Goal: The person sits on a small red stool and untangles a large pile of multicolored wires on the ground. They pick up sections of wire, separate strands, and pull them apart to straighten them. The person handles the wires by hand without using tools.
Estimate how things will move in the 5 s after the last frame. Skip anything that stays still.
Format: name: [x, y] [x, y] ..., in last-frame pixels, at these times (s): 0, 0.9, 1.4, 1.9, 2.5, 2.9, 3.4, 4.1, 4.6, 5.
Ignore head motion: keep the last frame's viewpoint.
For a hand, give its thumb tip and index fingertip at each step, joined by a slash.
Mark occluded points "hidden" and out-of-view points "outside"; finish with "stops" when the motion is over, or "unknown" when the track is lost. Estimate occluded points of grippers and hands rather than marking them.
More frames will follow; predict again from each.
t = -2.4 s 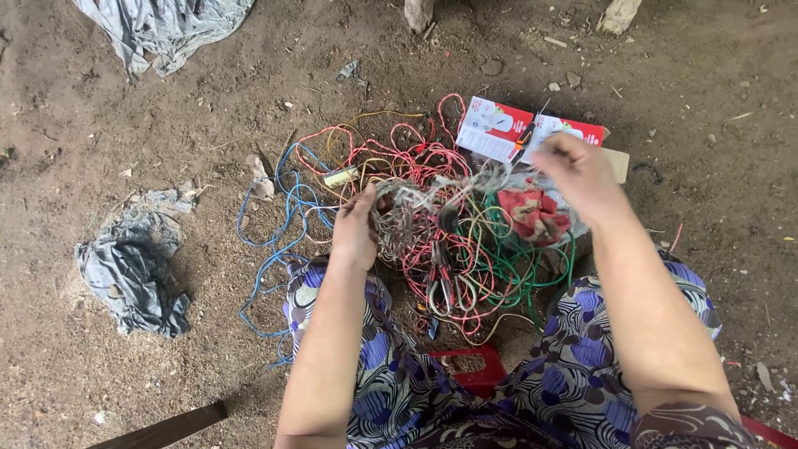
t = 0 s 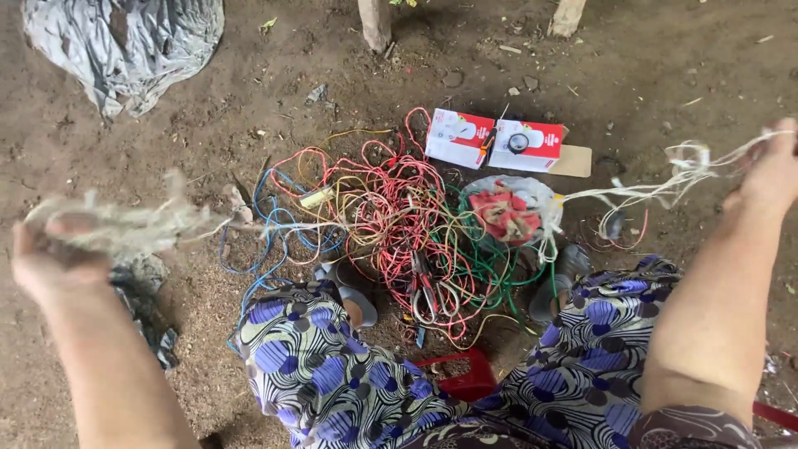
tangled white string-light wire: [168, 224] [378, 204] [399, 206] [411, 214] [432, 219] [440, 240] [439, 255] [537, 154] [483, 209] [479, 216]
left hand: [24, 236]/[38, 211] [322, 157]/[333, 165] [307, 183]/[309, 195] [302, 187]/[310, 195] [406, 287]/[429, 248] [397, 239]/[415, 226] [332, 199]/[325, 174] [314, 208]/[249, 177] [456, 260]/[441, 233] [405, 245]/[411, 238]
right hand: [771, 125]/[767, 123] [436, 217]/[428, 214] [496, 202]/[475, 207] [505, 191]/[487, 192] [470, 185]/[451, 184] [466, 202]/[450, 205] [469, 226]/[459, 240] [617, 96]/[602, 101] [543, 138]/[527, 143] [551, 142]/[535, 152]

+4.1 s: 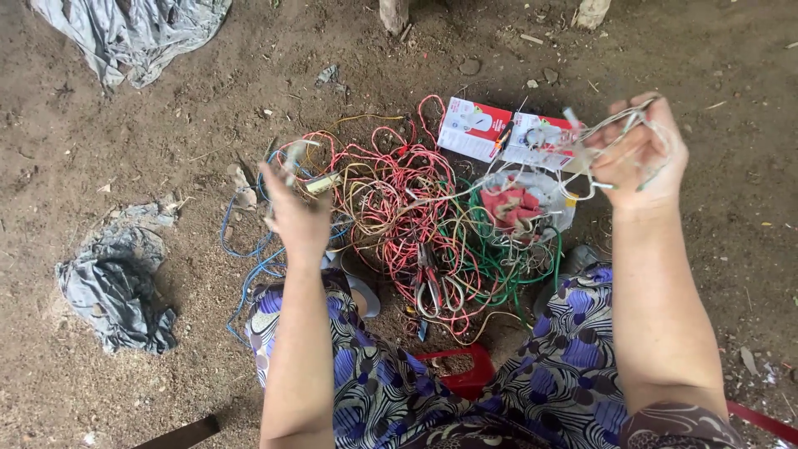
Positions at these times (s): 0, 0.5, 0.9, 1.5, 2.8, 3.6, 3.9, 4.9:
tangled white string-light wire: [567, 156] [504, 209] [499, 216] [432, 222] [560, 132] [454, 222] [456, 228] [446, 206]
left hand: [326, 196]/[261, 161] [471, 260]/[455, 230] [419, 241]/[425, 234] [396, 210]/[392, 217] [229, 184]/[235, 191] [409, 220]/[411, 224] [379, 205]/[379, 212] [401, 217]/[394, 204]
right hand: [658, 100]/[642, 104] [574, 139]/[556, 143] [583, 144]/[564, 153] [475, 230]/[472, 210] [589, 125]/[591, 121] [487, 218]/[482, 211] [492, 239]/[483, 232] [485, 201]/[464, 192]

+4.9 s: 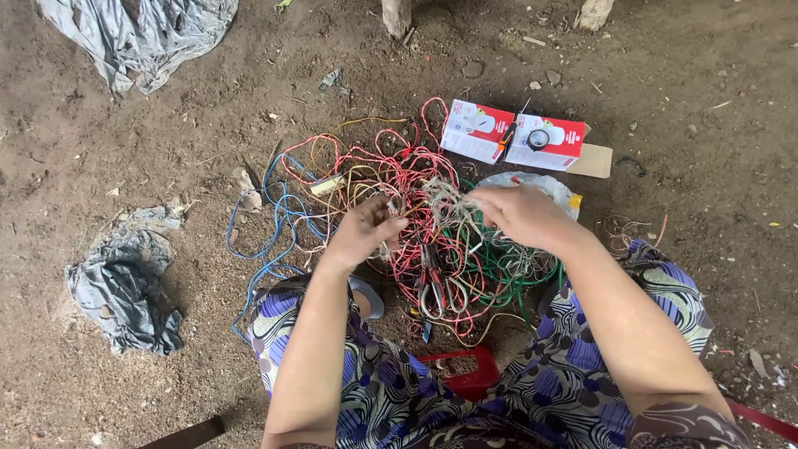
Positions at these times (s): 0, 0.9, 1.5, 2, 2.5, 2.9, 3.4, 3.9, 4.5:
tangled white string-light wire: [446, 208] [494, 193] [475, 194] [463, 226] [482, 209] [483, 206] [470, 246] [466, 236] [500, 148]
left hand: [402, 219]/[395, 206] [214, 204]/[225, 198] [333, 198]/[308, 173] [415, 225]/[418, 224] [369, 218]/[366, 212] [358, 210]/[348, 206] [448, 254]/[447, 228] [423, 247]/[429, 248] [324, 196]/[336, 202]
right hand: [486, 203]/[464, 194] [542, 180]/[530, 169] [518, 180]/[503, 178] [515, 201]/[496, 199] [544, 192]/[529, 186] [535, 189]/[524, 187] [481, 223]/[465, 225] [497, 213]/[485, 209] [626, 126]/[631, 124]

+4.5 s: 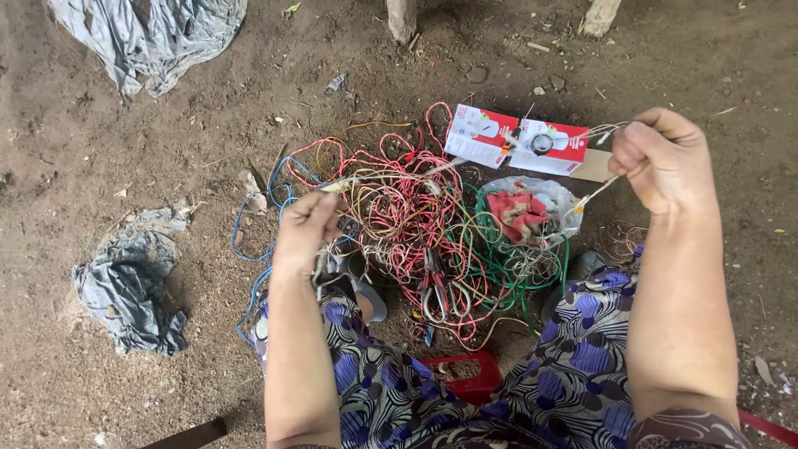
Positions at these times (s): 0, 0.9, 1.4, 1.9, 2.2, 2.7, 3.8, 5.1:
tangled white string-light wire: [505, 150] [476, 196] [520, 166] [516, 158] [512, 189] [471, 231] [424, 217] [485, 229]
left hand: [330, 195]/[342, 201] [165, 191]/[168, 199] unknown
right hand: [631, 129]/[637, 127] [568, 208]/[560, 193] [579, 176]/[568, 162] [577, 161]/[567, 150] [532, 172]/[515, 163] [478, 222]/[466, 192] [468, 233]/[463, 227] [487, 203]/[476, 206]

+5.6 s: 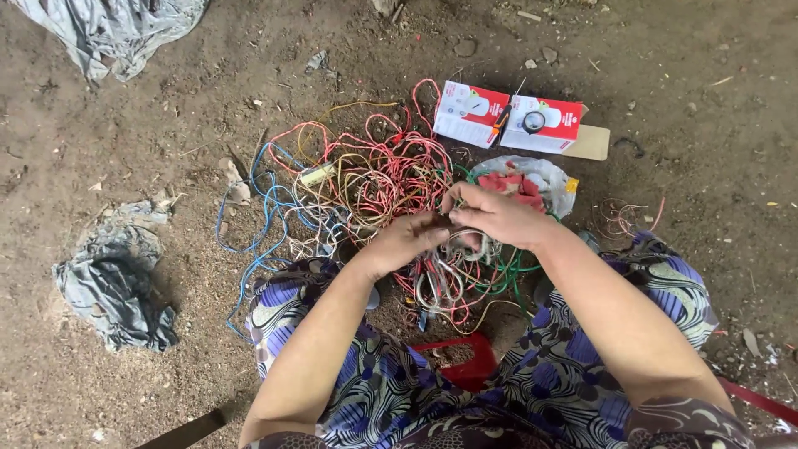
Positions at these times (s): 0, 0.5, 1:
tangled white string-light wire: [459, 247] [454, 251] [456, 212]
left hand: [444, 234]/[447, 232] [437, 236]/[444, 241] [396, 212]/[399, 215]
right hand: [455, 212]/[446, 211] [458, 217]/[450, 219] [501, 150]/[497, 155]

